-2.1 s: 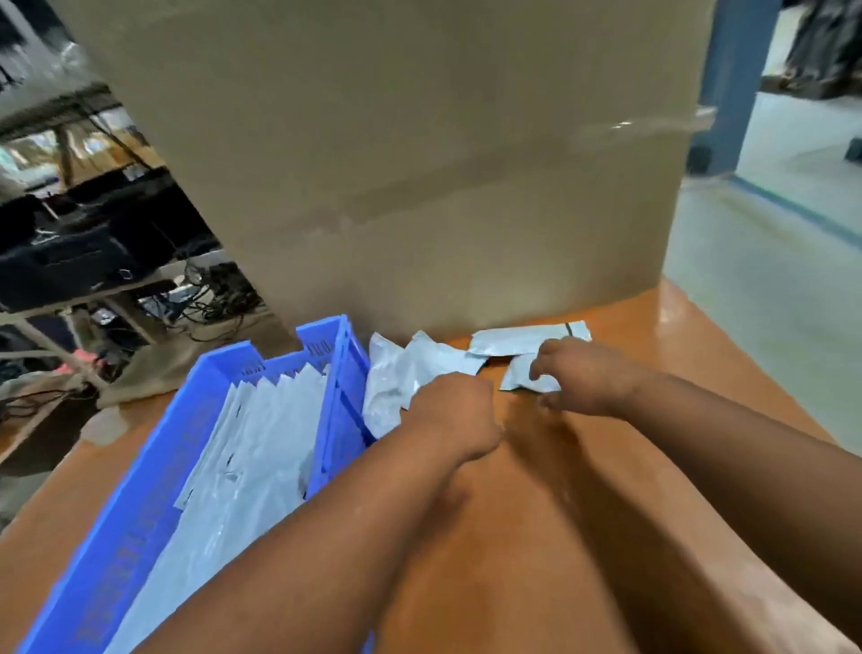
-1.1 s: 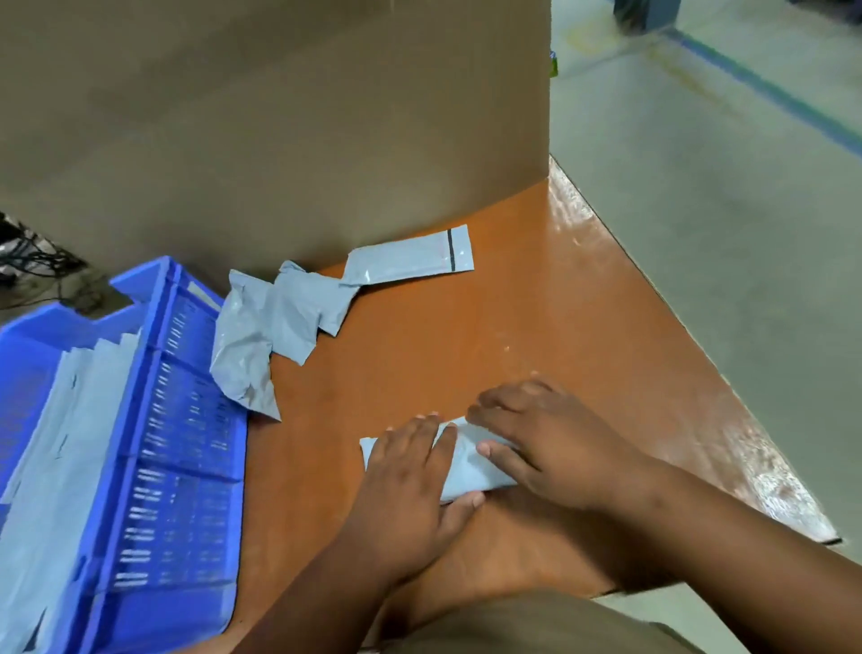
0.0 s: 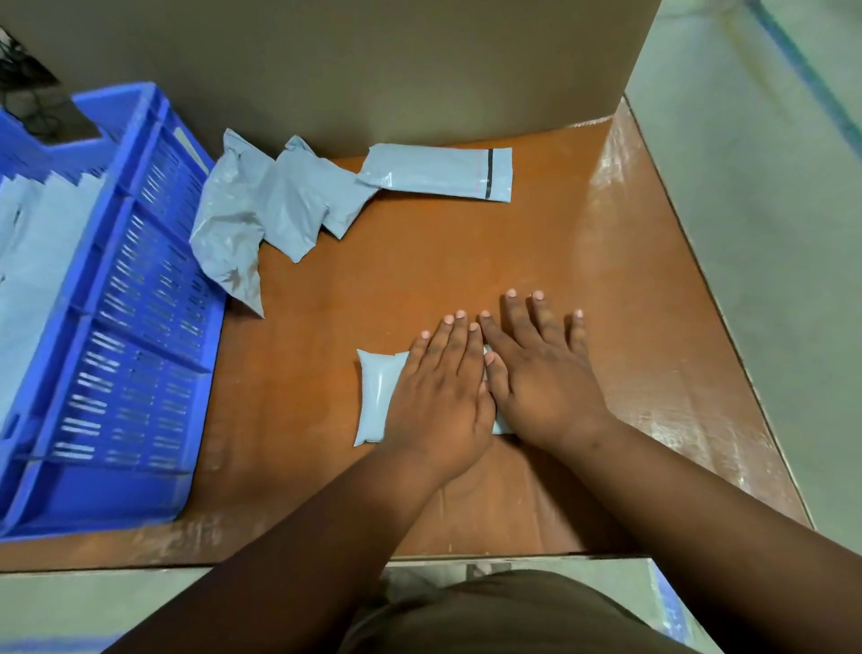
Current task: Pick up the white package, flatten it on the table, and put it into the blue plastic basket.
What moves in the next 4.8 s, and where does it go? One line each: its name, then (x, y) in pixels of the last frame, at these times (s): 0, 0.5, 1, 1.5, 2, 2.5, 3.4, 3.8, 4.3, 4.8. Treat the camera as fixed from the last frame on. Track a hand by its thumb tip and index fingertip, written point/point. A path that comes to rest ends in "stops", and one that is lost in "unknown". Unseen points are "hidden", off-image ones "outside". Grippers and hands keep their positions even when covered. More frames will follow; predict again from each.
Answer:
white plastic package: (458, 395) (462, 393) (464, 392) (464, 394) (464, 395) (465, 398) (460, 394) (457, 395) (461, 400) (317, 327)
left hand: (479, 380)/(471, 328) (421, 378)/(405, 330) (415, 383)/(404, 335) (411, 458)/(405, 391) (418, 460)/(410, 390) (492, 446)/(490, 375) (388, 408)/(368, 344) (470, 396)/(466, 339) (451, 408)/(444, 346) (280, 334)/(263, 316)
right hand: (492, 352)/(486, 312) (441, 372)/(444, 332) (433, 378)/(431, 331) (443, 444)/(435, 384) (442, 452)/(435, 389) (508, 448)/(512, 373) (541, 382)/(536, 320) (474, 391)/(461, 331) (501, 409)/(493, 322) (396, 260)/(379, 256)

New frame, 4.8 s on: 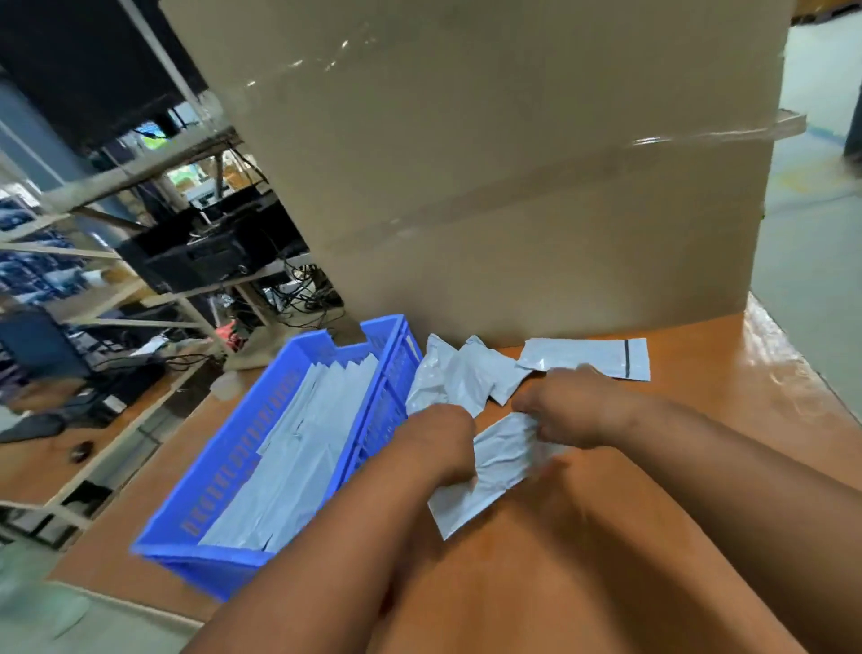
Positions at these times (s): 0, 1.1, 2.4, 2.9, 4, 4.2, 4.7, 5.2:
white plastic package: (493, 467) (329, 506) (320, 495) hidden hidden hidden hidden hidden
white plastic package: (428, 378) (428, 378) (428, 378) (428, 378) (514, 412) (554, 485) (581, 561) (603, 563)
left hand: (468, 469)/(461, 454) (300, 553)/(287, 535) (297, 530)/(270, 526) (392, 363)/(377, 369) (486, 413)/(507, 394) (517, 465)/(538, 454) (538, 532)/(533, 514) (626, 530)/(625, 500)
right hand: (551, 423)/(538, 419) (333, 480)/(324, 480) (328, 453)/(322, 448) (424, 347)/(419, 340) (540, 409)/(539, 386) (590, 431)/(588, 404) (623, 551)/(632, 519) (662, 517)/(657, 483)

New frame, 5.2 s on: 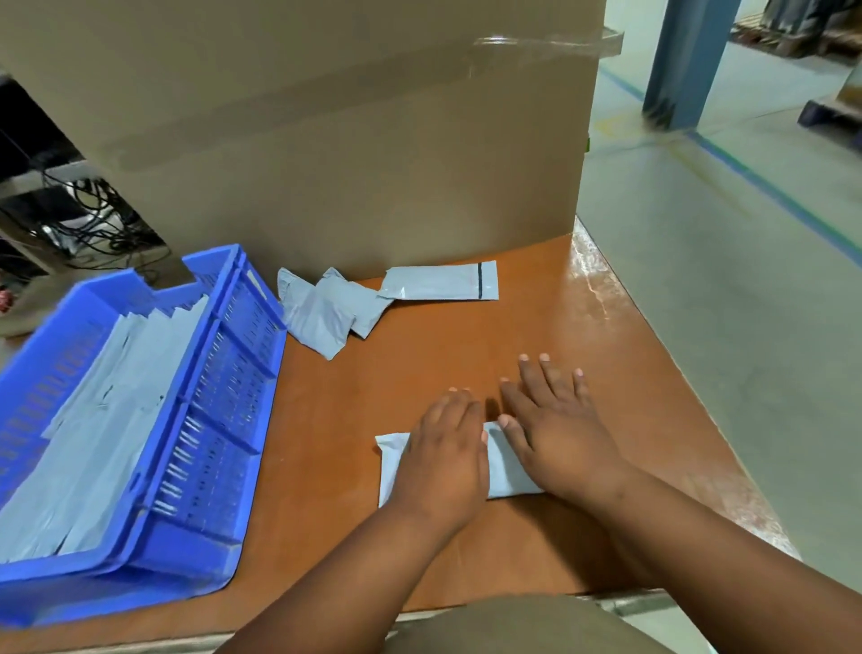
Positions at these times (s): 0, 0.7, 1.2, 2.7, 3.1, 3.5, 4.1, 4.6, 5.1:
left hand: (478, 433)/(477, 407) (491, 437)/(478, 404) (448, 433)/(434, 393) (490, 500)/(484, 437) (445, 482)/(434, 424) (425, 495)/(411, 442) (446, 464)/(442, 417) (406, 471)/(388, 424) (462, 473)/(448, 421)
right hand: (507, 415)/(504, 387) (503, 423)/(499, 390) (466, 423)/(467, 389) (508, 496)/(502, 433) (457, 493)/(451, 432) (429, 500)/(427, 440) (457, 464)/(448, 422) (509, 446)/(510, 395) (469, 462)/(468, 413)

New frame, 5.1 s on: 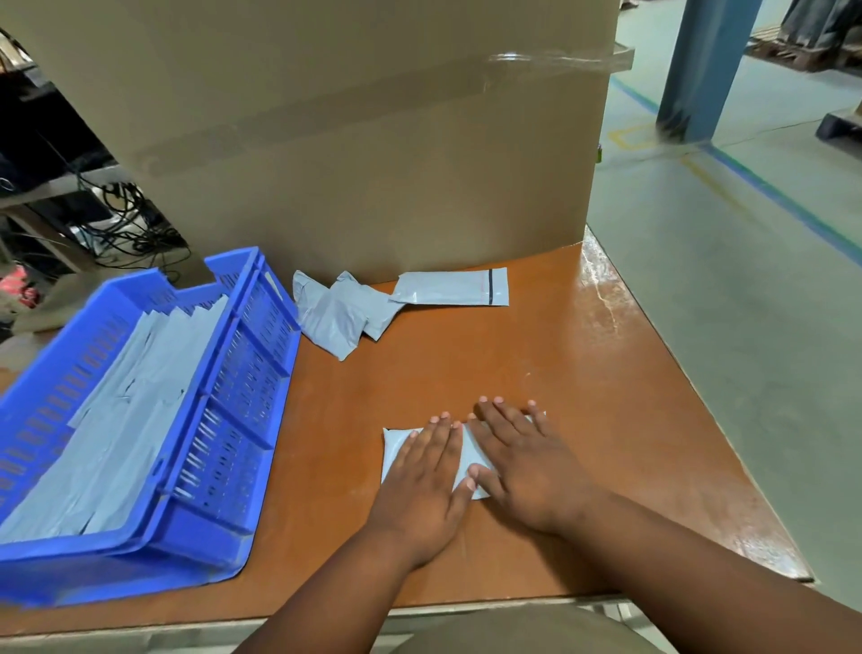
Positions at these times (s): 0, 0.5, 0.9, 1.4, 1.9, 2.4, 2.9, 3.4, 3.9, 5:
white plastic package: (466, 458) (473, 463) (446, 453) (187, 375) (125, 447) (174, 464) (170, 461) hidden hidden hidden
white plastic package: (327, 317) (327, 317) (327, 317) (327, 317) (327, 317) (327, 317) (327, 317) (327, 317) (327, 317) (352, 357)
left hand: (468, 473)/(456, 423) (449, 471)/(440, 408) (426, 440)/(411, 428) (164, 363)/(112, 377) (98, 473)/(49, 462) (124, 539)/(110, 524) (147, 532)/(103, 530) (225, 328)/(203, 330) (352, 363)/(342, 341) (396, 371)/(393, 383)
right hand: (475, 463)/(475, 415) (484, 460)/(481, 403) (476, 426)/(469, 408) (224, 310)/(208, 302) (147, 386)/(129, 382) (195, 425)/(188, 422) (176, 424)/(166, 415) (250, 304)/(255, 291) (369, 330)/(368, 315) (406, 360)/(409, 357)

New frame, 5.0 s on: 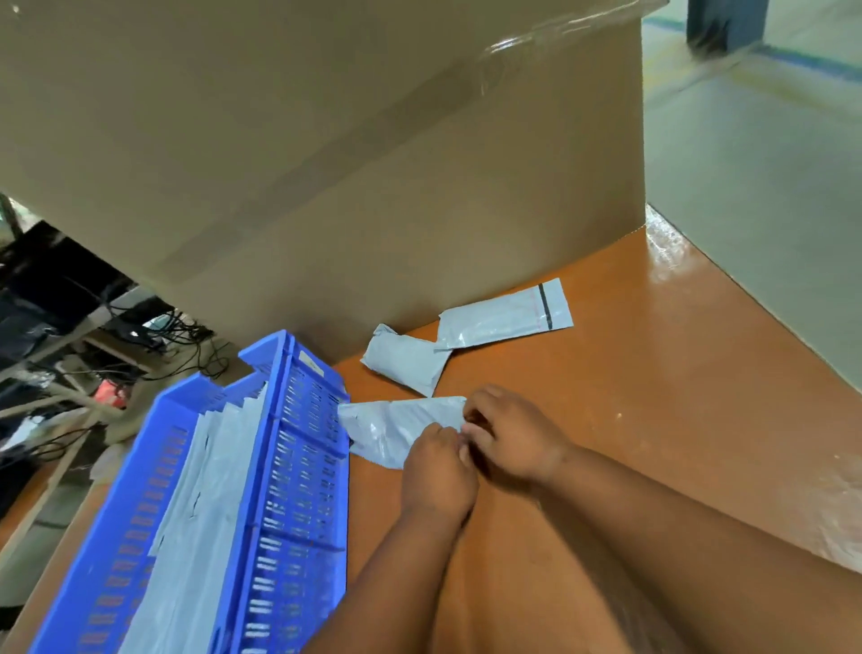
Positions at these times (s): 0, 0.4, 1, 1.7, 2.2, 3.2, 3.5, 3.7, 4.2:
white plastic package: (407, 429) (518, 528) (563, 547) (557, 552) (563, 547) (563, 550) (571, 551) (568, 552) (560, 558)
left hand: (459, 441)/(458, 458) (578, 543)/(573, 555) (611, 597)/(562, 517) (614, 516)/(586, 459) (606, 530)/(567, 464) (539, 583)/(496, 514) (534, 638)/(492, 556) (533, 639)/(490, 557) (605, 620)/(557, 527)
right hand: (467, 427)/(469, 422) (578, 487)/(563, 476) (643, 504)/(597, 474) (611, 485)/(593, 435) (610, 487)/(593, 437) (553, 560)/(530, 499) (546, 633)/(512, 565) (546, 633)/(510, 562) (609, 593)/(577, 514)

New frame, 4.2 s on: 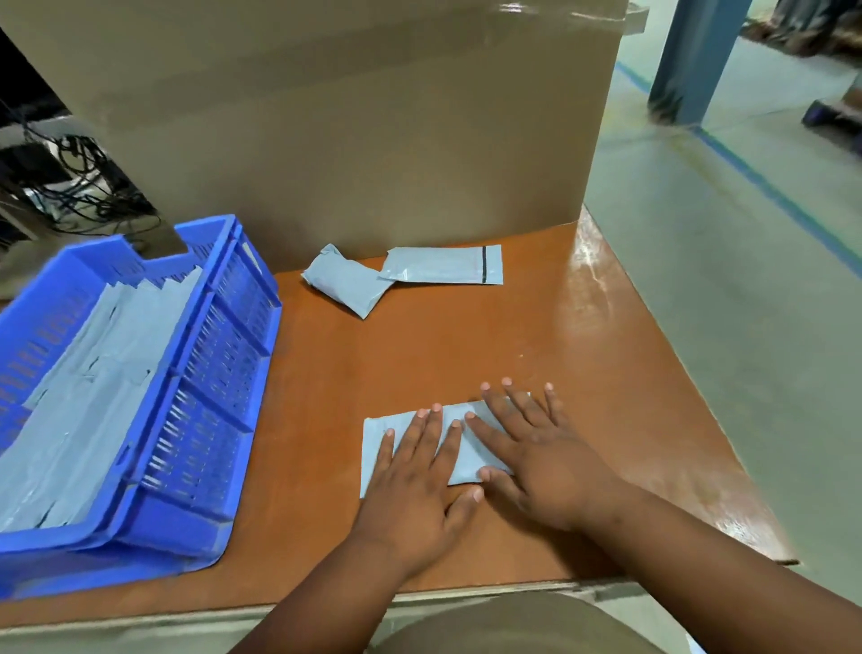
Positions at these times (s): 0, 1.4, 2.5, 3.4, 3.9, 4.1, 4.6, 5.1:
white plastic package: (451, 445) (465, 437) (393, 370) (112, 421) (161, 440) (140, 436) (140, 435) hidden
left hand: (476, 486)/(456, 419) (433, 449)/(422, 397) (318, 370)/(298, 368) (70, 479)/(47, 451) (102, 520)/(85, 517) (79, 494)/(86, 487) (108, 476)/(68, 456) (196, 260)/(192, 252)
right hand: (484, 467)/(474, 413) (493, 429)/(488, 380) (417, 332)/(412, 326) (114, 351)/(101, 351) (177, 400)/(161, 404) (149, 388)/(150, 392) (147, 391)/(144, 378) (260, 263)/(263, 251)

